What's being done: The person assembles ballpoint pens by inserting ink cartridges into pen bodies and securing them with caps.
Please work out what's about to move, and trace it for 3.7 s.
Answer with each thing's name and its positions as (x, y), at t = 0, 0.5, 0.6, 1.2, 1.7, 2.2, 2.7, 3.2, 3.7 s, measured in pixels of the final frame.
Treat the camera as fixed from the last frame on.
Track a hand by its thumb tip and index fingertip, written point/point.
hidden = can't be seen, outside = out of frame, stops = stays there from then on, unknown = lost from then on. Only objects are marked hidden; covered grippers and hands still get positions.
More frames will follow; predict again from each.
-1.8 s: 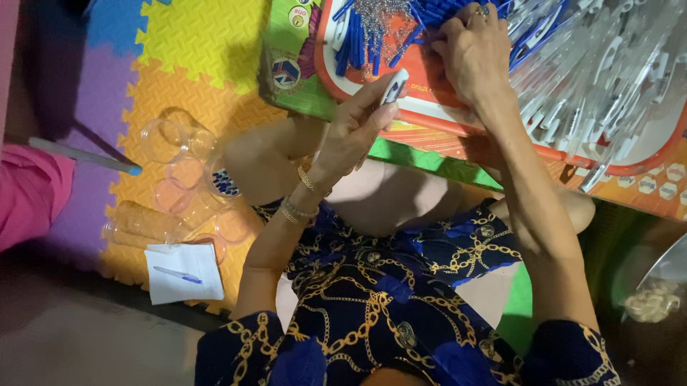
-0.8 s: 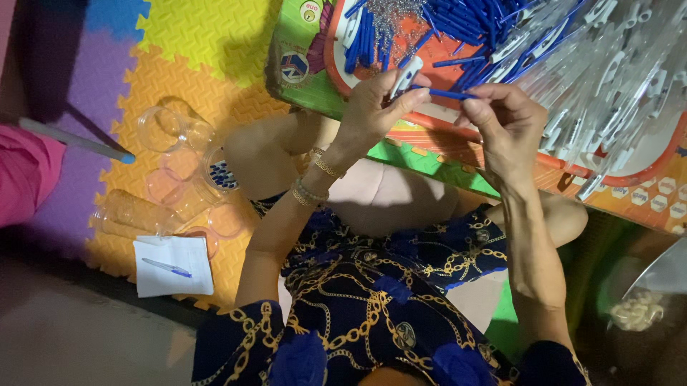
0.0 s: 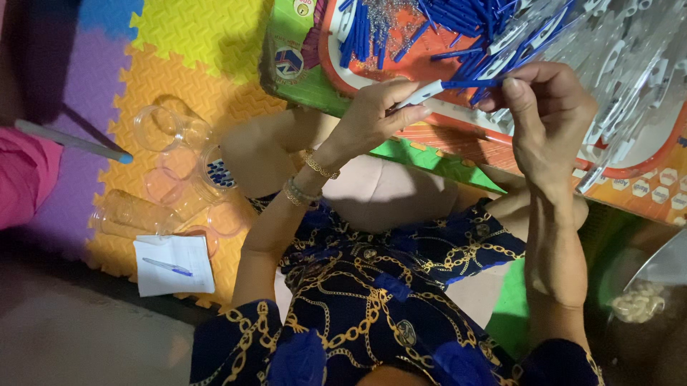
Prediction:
clear pen barrel with white clip: (408, 101) (417, 108) (418, 109) (417, 112) (418, 109) (423, 115) stops
blue pen plunger cap: (474, 84) (472, 95) (470, 96) (461, 102) (467, 104) (472, 106) (473, 113) (470, 106) (464, 110)
left hand: (427, 108)/(393, 113) (425, 120)/(431, 102) (425, 122)/(430, 104) (424, 123)/(434, 99) (425, 118)/(435, 97) (426, 125)/(441, 107) (418, 126)/(430, 113) (425, 128)/(434, 108) (419, 125)/(437, 105)
right hand: (511, 80)/(510, 80) (499, 82)/(503, 81) (489, 85)/(495, 87) (465, 94)/(473, 88) (463, 100)/(462, 89) (483, 100)/(484, 98) (494, 107)/(493, 113) (480, 106)/(480, 104) (467, 112)/(473, 105)

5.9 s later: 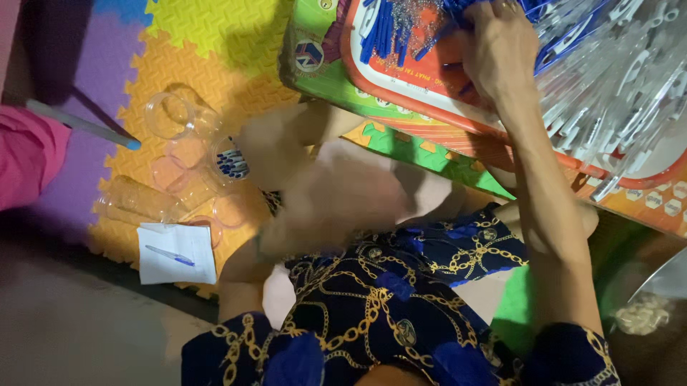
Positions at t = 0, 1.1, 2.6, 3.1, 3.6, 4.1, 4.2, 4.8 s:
blue ink cartridge: hidden hidden (527, 72) (498, 77) (478, 96) (460, 45) (460, 45) (454, 41)
left hand: (298, 153)/(301, 153) (433, 85)/(436, 92) (458, 94)/(472, 81) (463, 108)/(472, 102) (476, 104)/(481, 111) (463, 75)/(459, 83) (462, 70)/(461, 80) (460, 68)/(463, 55)
right hand: (469, 36)/(470, 20) (524, 65)/(530, 51) (482, 81)/(483, 75) (493, 72)/(485, 83) (489, 70)/(484, 94) (482, 82)/(475, 72) (467, 91)/(466, 72) (459, 105)/(484, 75)

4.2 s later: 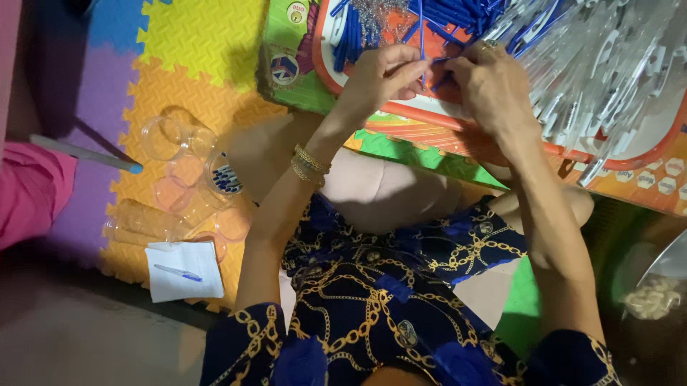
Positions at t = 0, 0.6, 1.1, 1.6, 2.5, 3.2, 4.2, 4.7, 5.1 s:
blue ink cartridge: (422, 41) (416, 38) (409, 26) (402, 22) (404, 21) (404, 17) hidden hidden hidden
clear pen barrel with white clip: hidden hidden hidden hidden (481, 54) (441, 60) (437, 49) (447, 77) (443, 79)
blue pen plunger cap: hidden hidden (454, 42) (445, 72) hidden hidden (492, 81) (517, 51) (506, 56)
left hand: (426, 66)/(428, 75) (424, 64)/(428, 50) (412, 50)/(418, 31) (407, 39)/(412, 39) (410, 43)/(416, 41) (404, 26)/(411, 21) (445, 66)/(451, 34) (455, 88)/(470, 60) (453, 91)/(464, 65)
right hand: (444, 85)/(440, 67) (439, 99)/(460, 67) (471, 54)/(462, 39) (460, 74)/(462, 72) (491, 38)/(496, 50) (443, 67)/(449, 56) (503, 43)/(506, 15) (548, 26)/(549, 13) (540, 34)/(557, 31)

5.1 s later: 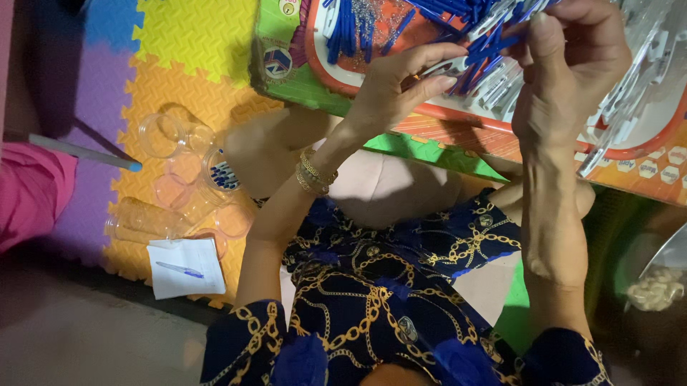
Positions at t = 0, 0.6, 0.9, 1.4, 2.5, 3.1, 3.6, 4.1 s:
clear pen barrel with white clip: (438, 70) (436, 74) (434, 76) hidden (427, 94) (426, 94) (442, 92) (431, 110)
blue pen plunger cap: (502, 44) (493, 56) (479, 67) (553, 37) (483, 84) (474, 83) stops
left hand: (449, 82)/(460, 55) (459, 82)/(472, 58) (460, 80)/(468, 73) (458, 77)/(483, 61) (454, 106)/(462, 78) (452, 105)/(452, 81) (448, 95)/(464, 76) (447, 96)/(467, 80)
right hand: (536, 20)/(554, 17) (517, 30)/(538, 36) (486, 55)/(499, 52) (542, 41)/(534, 29) (506, 70)/(510, 62) (482, 76)/(493, 81) (482, 69)/(482, 70) (479, 75)/(481, 68)

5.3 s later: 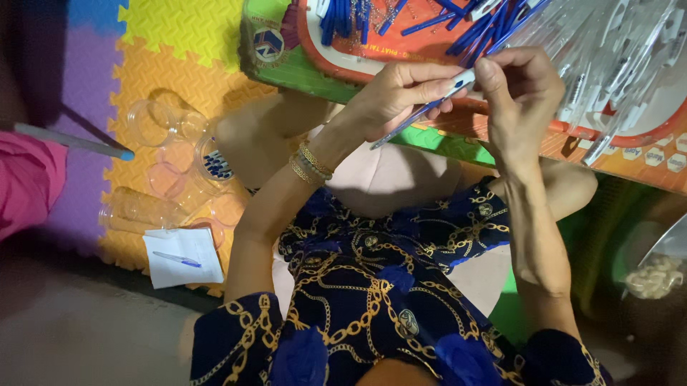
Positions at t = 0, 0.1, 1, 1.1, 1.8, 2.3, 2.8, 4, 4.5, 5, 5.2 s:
blue ink cartridge: (413, 117) (414, 116) (102, 116) (109, 123) hidden hidden hidden hidden hidden hidden hidden
clear pen barrel with white clip: (432, 104) (432, 101) (82, 109) (92, 116) hidden hidden hidden hidden hidden hidden hidden
blue pen plunger cap: (478, 65) (478, 66) (2, 78) (24, 99) hidden hidden hidden hidden hidden hidden hidden
left hand: (450, 88)/(470, 73) (450, 86)/(469, 72) (60, 90)/(23, 81) (70, 105)/(16, 103) (225, 163)/(233, 169) (259, 70)/(262, 57) outside/(384, 13) unknown
right hand: (482, 61)/(489, 63) (485, 63)/(481, 70) (488, 56)/(487, 56) (496, 51)/(498, 51) (482, 43)/(486, 40) (475, 31)/(474, 31) (476, 24)/(484, 22) (474, 13)/(474, 9) (480, 33)/(483, 22) (460, 36)/(460, 27) (458, 39)/(458, 29)

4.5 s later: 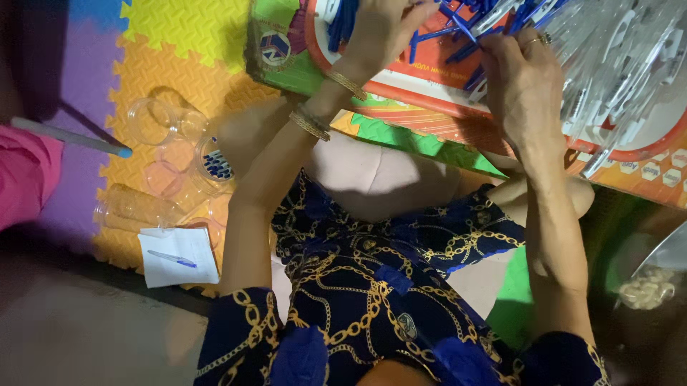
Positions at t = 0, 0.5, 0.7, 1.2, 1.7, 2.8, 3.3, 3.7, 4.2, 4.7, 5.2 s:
blue ink cartridge: hidden (456, 45) (455, 46) (467, 41) (540, 28) (519, 39) (509, 38) (469, 46) (432, 51) hidden hidden
clear pen barrel with white clip: hidden hidden hidden hidden hidden hidden hidden hidden hidden (462, 9) (434, 41)
left hand: (436, 2)/(409, 14) (426, 11)/(418, 14) (426, 7)/(434, 1) (422, 2)/outside (437, 21)/(449, 10) (438, 21)/(452, 2) (474, 14)/outside (472, 43)/(474, 34) (432, 58)/(411, 67) outside/(365, 20) (437, 17)/(421, 40)
right hand: (484, 48)/(488, 38) (465, 50)/(465, 41) (463, 53)/(464, 43) (477, 49)/(472, 42) (532, 24)/(539, 25) (516, 35)/(531, 42) (534, 58)/(543, 58) (499, 62)/(512, 61) (510, 17)/(510, 17) (492, 4)/(476, 3) (426, 57)/(435, 36)

